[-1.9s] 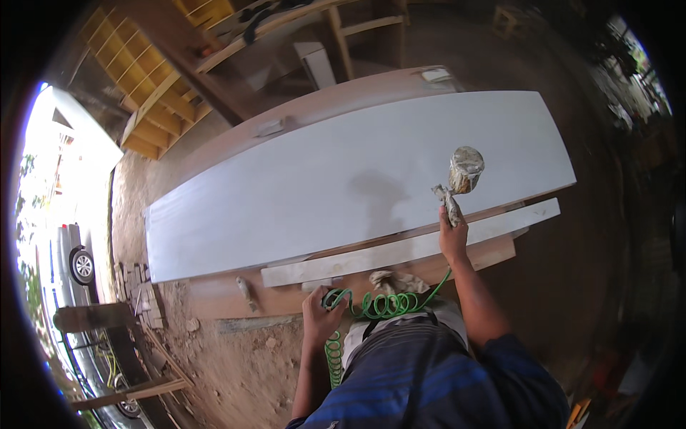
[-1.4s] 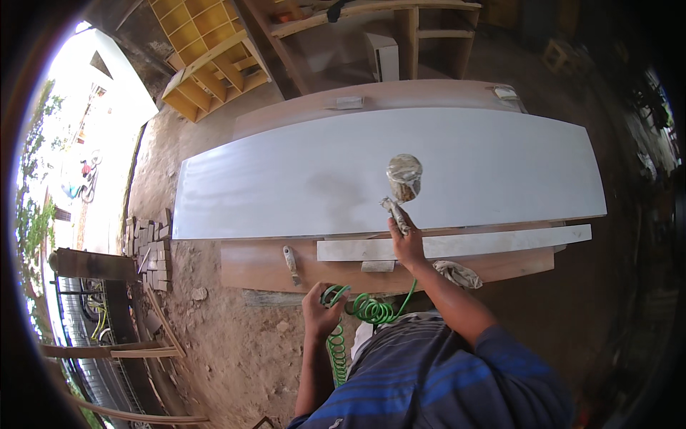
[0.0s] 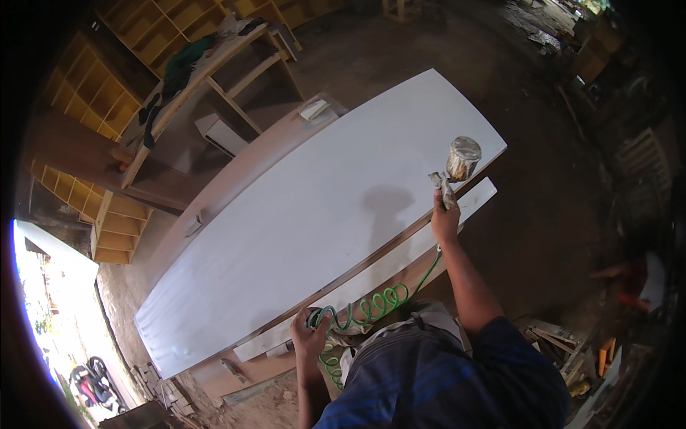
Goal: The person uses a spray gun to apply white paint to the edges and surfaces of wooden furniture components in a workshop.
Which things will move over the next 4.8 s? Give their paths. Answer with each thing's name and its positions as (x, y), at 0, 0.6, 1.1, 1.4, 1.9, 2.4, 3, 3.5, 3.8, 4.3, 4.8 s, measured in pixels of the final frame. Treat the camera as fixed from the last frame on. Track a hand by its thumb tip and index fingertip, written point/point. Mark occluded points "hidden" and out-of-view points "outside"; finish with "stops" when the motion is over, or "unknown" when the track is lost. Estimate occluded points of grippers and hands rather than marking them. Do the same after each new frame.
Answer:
paint spray gun with metal cup: (454, 174) (504, 135) (478, 157) (419, 196) (283, 276) (239, 308) (364, 242) (471, 176) (498, 149) (480, 166) (365, 240)
green coiled air hose: (370, 308) (400, 279) (382, 304) (345, 339) (285, 383) (270, 395) (309, 360) (379, 302) (401, 280) (397, 297) (334, 357)
left hand: (329, 312)/(320, 314) (356, 304)/(346, 307) (338, 323)/(330, 324) (310, 346)/(303, 345) (265, 376)/(262, 375) (253, 386)/(250, 386) (282, 350)/(278, 350) (343, 308)/(334, 309) (361, 298)/(351, 298) (361, 305)/(350, 307) (310, 349)/(303, 347)
right hand: (437, 191)/(441, 184) (485, 145)/(490, 143) (460, 174)/(464, 168) (404, 219)/(410, 209) (285, 303)/(286, 289) (245, 332)/(245, 320) (349, 267)/(355, 255) (452, 192)/(459, 185) (479, 162)/(483, 158) (464, 184)/(469, 177) (356, 267)/(361, 252)

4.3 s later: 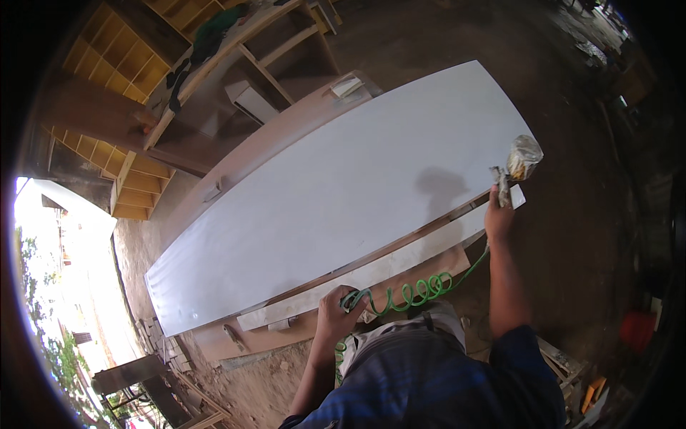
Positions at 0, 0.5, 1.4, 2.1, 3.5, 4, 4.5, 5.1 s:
paint spray gun with metal cup: (513, 171) (382, 229) (252, 286) (408, 223) (534, 165) (438, 215) (311, 270) (278, 286)
green coiled air hose: (405, 295) (332, 343) (275, 365) (339, 331) (424, 287) (357, 335) (290, 363) (284, 365)
left hand: (367, 298)/(356, 297) (310, 331)/(303, 328) (262, 354)/(259, 352) (320, 319)/(314, 316) (383, 294)/(371, 294) (331, 326)/(323, 323) (278, 353)/(273, 349) (274, 353)/(270, 350)
right hand: (494, 187)/(500, 180) (370, 256)/(377, 241) (259, 311)/(259, 297) (391, 249)/(400, 236) (515, 178)/(521, 175) (420, 240)/(427, 229) (308, 297)/(313, 284) (283, 312)/(284, 298)

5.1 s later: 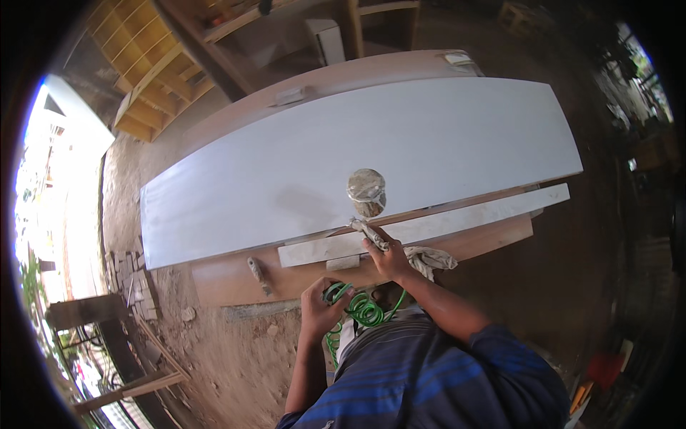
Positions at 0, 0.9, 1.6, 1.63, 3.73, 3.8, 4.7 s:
paint spray gun with metal cup: (367, 209) (559, 187) (593, 177) (594, 178) (336, 219) (340, 218) (518, 198)
green coiled air hose: (361, 308) (506, 245) (533, 225) (534, 225) (352, 322) (356, 320) (465, 271)
left hand: (351, 291)/(342, 287) (492, 228)/(480, 227) (513, 221)/(499, 220) (513, 221)/(500, 220) (342, 302)/(333, 298) (344, 301)/(335, 297) (451, 251)/(441, 248)
right hand: (365, 241)/(366, 226) (545, 196)/(547, 193) (582, 177)/(581, 180) (582, 178)/(582, 181) (344, 250)/(345, 234) (342, 253)/(343, 236) (503, 214)/(504, 208)

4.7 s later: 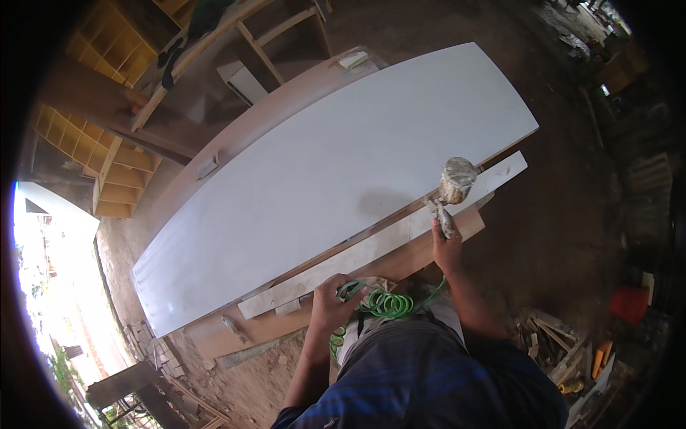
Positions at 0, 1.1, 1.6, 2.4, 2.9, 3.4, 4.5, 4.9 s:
paint spray gun with metal cup: (450, 195) (555, 141) (508, 168) (310, 266) (273, 280) (364, 246) (551, 148) (563, 147)
green coiled air hose: (384, 304) (469, 232) (436, 271) (314, 350) (300, 356) (323, 344) (472, 239) (480, 230)
left hand: (363, 288)/(354, 286) (431, 243)/(417, 245) (406, 266)/(394, 267) (297, 339)/(292, 335) (283, 348)/(278, 344) (306, 332)/(298, 329) (437, 246)/(422, 246) (443, 241)/(429, 239)
right hand: (434, 221)/(438, 211) (539, 146)/(543, 145) (494, 187)/(495, 182) (317, 294)/(315, 277) (286, 308)/(282, 292) (357, 276)/(360, 263) (537, 157)/(540, 153) (548, 151)/(550, 152)

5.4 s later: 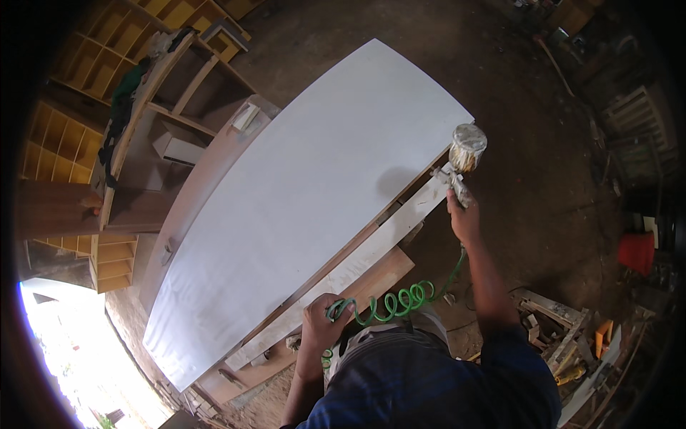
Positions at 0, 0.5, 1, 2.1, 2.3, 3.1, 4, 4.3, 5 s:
paint spray gun with metal cup: (462, 163) (502, 131) (420, 200) (337, 287) (324, 298) (306, 319) (238, 360) (256, 353) (192, 380)
green coiled air hose: (393, 304) (395, 283) (376, 323) (308, 378) (297, 386) (292, 395) (253, 419) (251, 420) (246, 422)
left hand: (351, 306)/(342, 305) (351, 307)/(341, 306) (345, 312)/(336, 311) (293, 368)/(287, 366) (283, 377)/(277, 374) (277, 389)/(272, 387) (244, 413)/(243, 409) (241, 414)/(242, 411) (237, 416)/(238, 416)
right hand: (449, 193)/(448, 185) (482, 147)/(485, 142) (413, 233)/(411, 231) (336, 316)/(339, 303) (323, 327)/(326, 317) (308, 345)/(310, 333) (248, 379)/(254, 376) (263, 369)/(269, 362) (206, 391)/(212, 393)

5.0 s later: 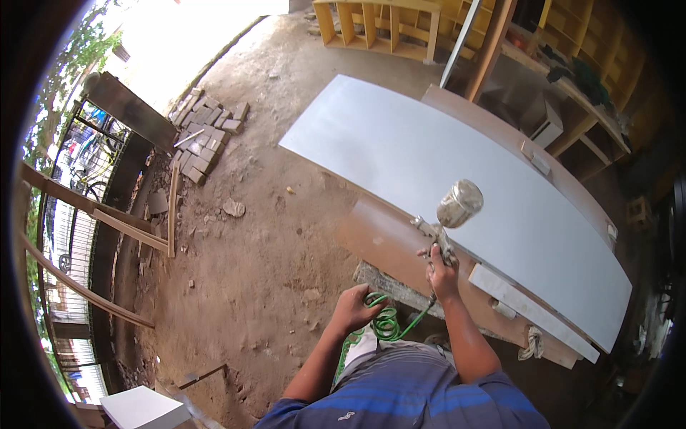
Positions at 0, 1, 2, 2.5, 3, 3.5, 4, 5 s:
paint spray gun with metal cup: (450, 220) (451, 263) (222, 312) (186, 339) (182, 377) (195, 417) (183, 427) (117, 366)
green coiled air hose: (383, 321) (399, 329) (312, 345) (288, 343) (229, 372) (208, 410) (191, 418) (142, 388)
left hand: (386, 302)/(375, 299) (359, 340)/(357, 336) (298, 355)/(300, 358) (291, 356)/(296, 361) (229, 386)/(232, 386) (186, 408)/(187, 416) (172, 417)/outside (180, 393)/(185, 394)
right hand: (435, 246)/(428, 253) (439, 309)/(437, 288) (255, 336)/(250, 333) (211, 349)/(197, 350) (194, 374)/(191, 380) (198, 402)/(199, 408) (186, 410)/(187, 419) (124, 373)/(130, 376)

